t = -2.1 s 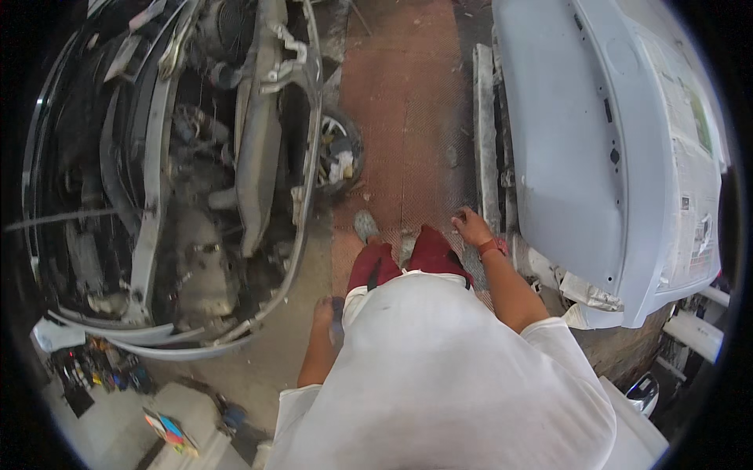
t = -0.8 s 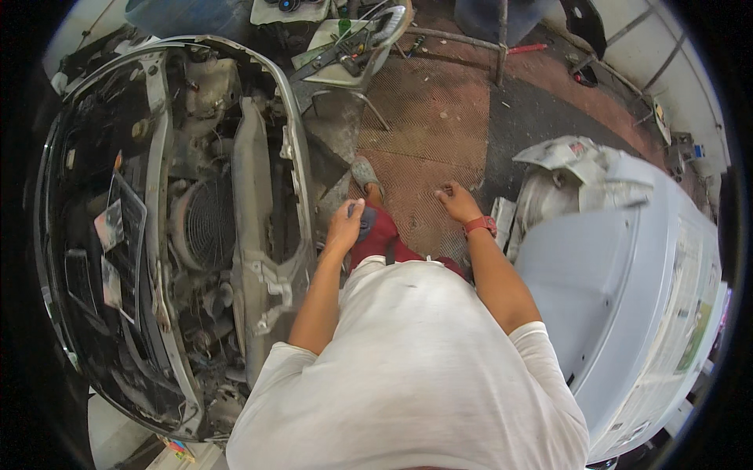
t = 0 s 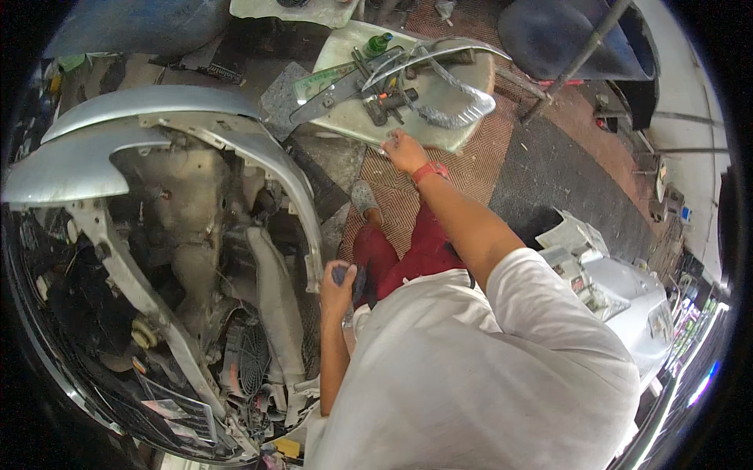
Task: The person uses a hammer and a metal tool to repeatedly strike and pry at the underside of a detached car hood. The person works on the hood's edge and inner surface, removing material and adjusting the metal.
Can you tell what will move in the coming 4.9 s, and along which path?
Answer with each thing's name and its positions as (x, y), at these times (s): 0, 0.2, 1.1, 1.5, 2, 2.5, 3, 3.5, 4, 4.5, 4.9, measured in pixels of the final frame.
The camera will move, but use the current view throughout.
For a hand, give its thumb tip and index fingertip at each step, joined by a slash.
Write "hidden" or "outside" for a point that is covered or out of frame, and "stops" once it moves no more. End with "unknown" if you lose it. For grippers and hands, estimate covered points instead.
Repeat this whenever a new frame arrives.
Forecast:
dark blue cloth: (349, 282) (366, 295) (415, 292) (407, 331) (398, 371) (423, 389) (405, 402) (432, 382) (447, 364) (476, 346) (472, 353)
metal scraper with yellowish handle: (394, 114) (394, 114) (391, 104) (373, 219) (388, 383) (416, 399) (398, 412) (424, 391) (444, 374) (471, 359) (465, 366)
left hand: (353, 267)/(346, 266) (355, 277)/(355, 284) (411, 278)/(414, 285) (407, 282)/(377, 284) (396, 366)/(372, 375) (416, 391)/(408, 398) (400, 399)/(391, 413) (428, 380)/(424, 393) (449, 363)/(440, 377) (473, 351)/(463, 362) (468, 359)/(456, 369)
right hand: (382, 144)/(392, 135) (377, 120)/(388, 108) (384, 91)/(389, 83) (376, 212)/(366, 207) (390, 381)/(363, 384) (374, 395)/(356, 395) (354, 388)/(347, 389) (367, 389)/(365, 388) (384, 394)/(378, 394) (426, 367)/(413, 366) (424, 360)/(408, 357)

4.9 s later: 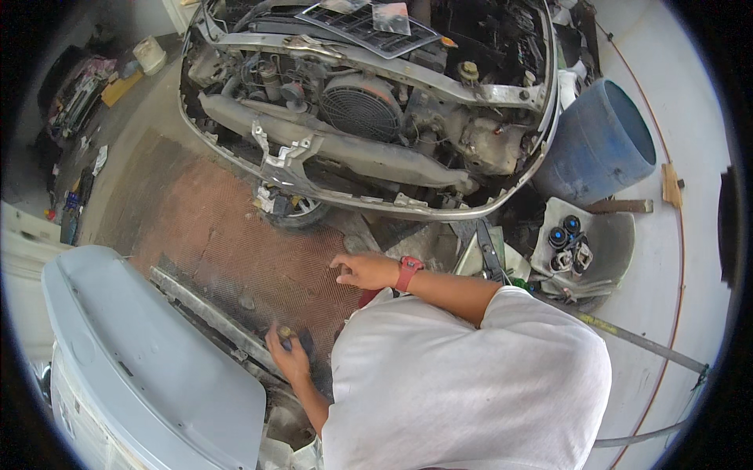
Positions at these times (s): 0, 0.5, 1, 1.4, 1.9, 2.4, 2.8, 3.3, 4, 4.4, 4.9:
dark blue cloth: (301, 342) (316, 343) (318, 356) (316, 366) (363, 359) (401, 351) (424, 345) hidden hidden (299, 343) (277, 308)
metal scraper with yellowish handle: (285, 333) (302, 335) (304, 350) (310, 357) (396, 359) (406, 360) (412, 361) (381, 371) (324, 385) (290, 351) (272, 318)
left hand: (292, 336)/(274, 322) (308, 337)/(292, 320) (311, 353)/(292, 339) (320, 362)/(295, 355) (399, 355)/(392, 365) (459, 303)/(459, 310) (412, 355)/(408, 366) (398, 394)/(391, 396) (330, 373)/(327, 376) (293, 346)/(290, 347) (276, 314)/(267, 318)
right hand: (339, 283)/(336, 267) (350, 279)/(345, 265) (343, 287)/(335, 274) (335, 292)/(324, 283) (280, 283)/(271, 283) (313, 308)/(303, 310) (310, 299)/(298, 296) (292, 297)/(285, 287) (198, 255)/(201, 251) (144, 281)/(146, 275) (137, 293)/(139, 295)

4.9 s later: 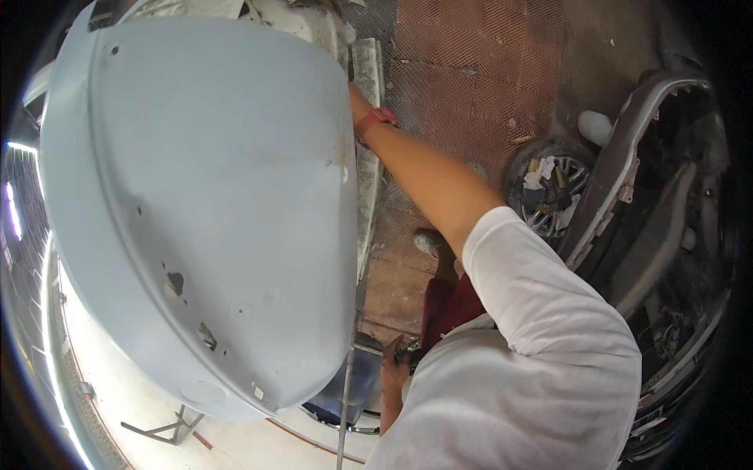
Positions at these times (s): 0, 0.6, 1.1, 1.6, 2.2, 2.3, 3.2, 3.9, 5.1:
dark blue cloth: (412, 356) (407, 330) (402, 307) (396, 306) (386, 370) (385, 371) (404, 402) (459, 261) (437, 250)
metal scraper with yellowish handle: (401, 351) (396, 315) (382, 288) (367, 294) (355, 357) (355, 358) (417, 382) (393, 209) (387, 203)
hammer with dark pipe handle: hidden (423, 183) (504, 261) (530, 249) (547, 243) (546, 243) (511, 241) (530, 249) (515, 242)
pale gray primed trunk lid: (218, 211) (218, 211) (218, 211) (256, 263) (233, 330) (232, 332) (245, 408) stops
left hand: (406, 355)/(400, 337) (403, 321)/(390, 300) (393, 298)/(357, 277) (383, 300)/(352, 288) (370, 362)/(364, 345) (370, 364)/(364, 346) (422, 390)/(428, 373) (456, 221)/(435, 187) (422, 212)/(410, 190)
right hand: (313, 99)/(314, 92) (467, 197)/(459, 188) (489, 288)/(499, 261) (524, 269)/(522, 258) (541, 260)/(536, 250) (541, 260)/(535, 250) (494, 267)/(492, 240) (513, 264)/(515, 251) (499, 257)/(500, 244)

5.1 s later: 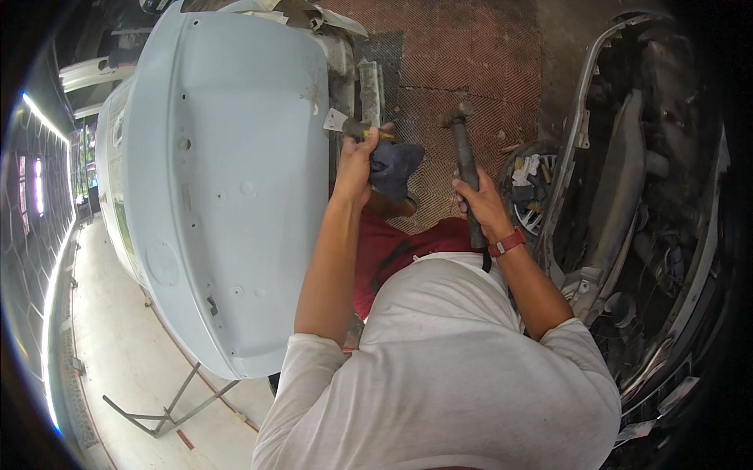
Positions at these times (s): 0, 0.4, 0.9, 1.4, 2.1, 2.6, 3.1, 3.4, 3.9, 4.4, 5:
dark blue cloth: (395, 167) (389, 150) (381, 156) (393, 141) (387, 140) (386, 141) (383, 145) stops
metal scraper with yellowish handle: (355, 128) (349, 119) (345, 123) (348, 111) (345, 110) (344, 113) (340, 116) (339, 114) (338, 116) stops
hammer with dark pipe handle: (467, 170) (452, 153) (418, 139) (430, 167) (434, 153) (442, 152) (424, 161) (420, 162) (431, 163) (424, 182) (427, 168)
left hand: (375, 127)/(374, 126) (363, 110)/(368, 117) (359, 114)/(364, 122) (358, 101)/(370, 111) (355, 99)/(364, 113) (357, 101)/(367, 115) (354, 102)/(364, 118) (351, 103)/(361, 122) (354, 107)/(356, 137) stops
right hand: (453, 181)/(456, 176) (431, 158)/(437, 153) (391, 142)/(405, 138) (421, 152)/(415, 162) (426, 139)/(426, 147) (433, 138)/(430, 149) (416, 149)/(416, 157) (411, 149)/(410, 161) (420, 155)/(422, 166) (413, 160)/(412, 170) (416, 158)/(416, 169)

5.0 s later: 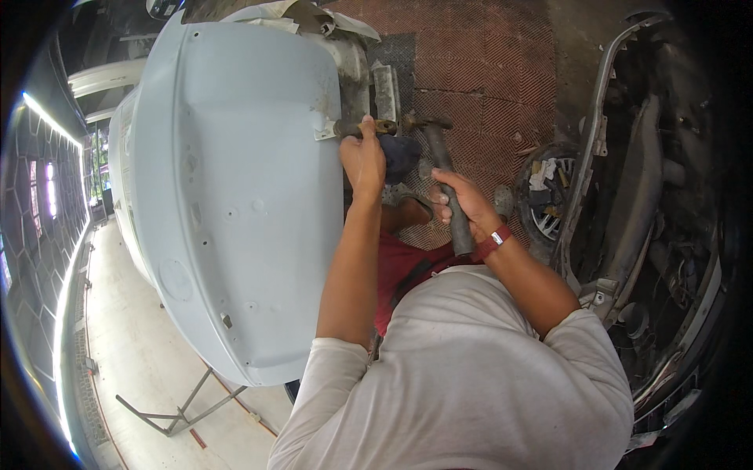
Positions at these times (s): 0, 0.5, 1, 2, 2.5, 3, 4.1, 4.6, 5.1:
dark blue cloth: (400, 156) (399, 163) (396, 162) (402, 163) (398, 169) (394, 165) (398, 164) (395, 174) (389, 174)
hammer with dark pipe handle: (447, 180) (467, 181) (472, 184) (462, 187) (446, 199) (429, 203) (452, 210) (444, 209) (462, 219)
left hand: (368, 116)/(374, 147) (367, 120)/(371, 144) (360, 113)/(375, 125) (374, 120)/(373, 137) (370, 120)/(371, 141) (368, 117)/(374, 137) (366, 115)/(373, 135) (366, 126)/(372, 144) (363, 127)/(371, 145)
right hand: (436, 169)/(436, 180) (457, 168)/(456, 178) (463, 169)/(463, 179) (451, 173)/(450, 183) (436, 183)/(437, 195) (424, 184)/(423, 195) (451, 185)/(445, 195) (438, 186)/(437, 198) (458, 194)/(454, 206)

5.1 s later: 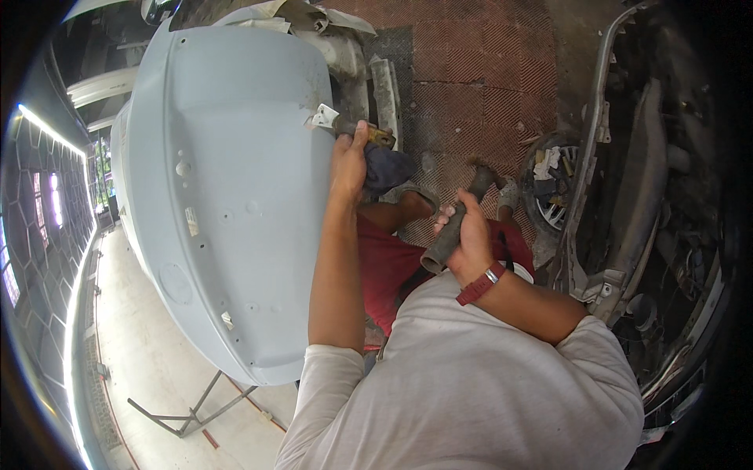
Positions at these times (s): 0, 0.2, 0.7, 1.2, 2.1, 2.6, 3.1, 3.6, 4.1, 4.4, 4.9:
dark blue cloth: (387, 169) (382, 167) (381, 163) (388, 163) (384, 173) (382, 174) (377, 169) (363, 175) (380, 177) (385, 164) (384, 162)
metal scraper with yellowish handle: (348, 126) (344, 124) (343, 122) (344, 122) (342, 131) (341, 129) (337, 124) (323, 129) (339, 125) (343, 120) (345, 118)
hammer with dark pipe handle: (462, 211) (413, 209) (415, 206) (424, 204) (451, 207) (420, 223) (407, 215) (463, 198) (460, 199) (446, 204) (441, 216)
left hand: (358, 122)/(368, 140) (359, 118)/(372, 136) (354, 115)/(368, 129) (355, 113)/(364, 132) (353, 126)/(358, 142) (353, 124)/(361, 142) (349, 121)/(359, 141) (335, 123)/(349, 145) (355, 125)/(360, 140) (354, 117)/(365, 130) (357, 112)/(368, 128)
right hand: (457, 187)/(454, 199) (414, 184)/(412, 195) (410, 184)/(408, 195) (418, 176)/(416, 189) (445, 187)/(444, 199) (413, 200)/(413, 210) (399, 190)/(399, 202) (456, 178)/(455, 187) (452, 180)/(452, 192) (439, 184)/(438, 197) (443, 184)/(438, 196)

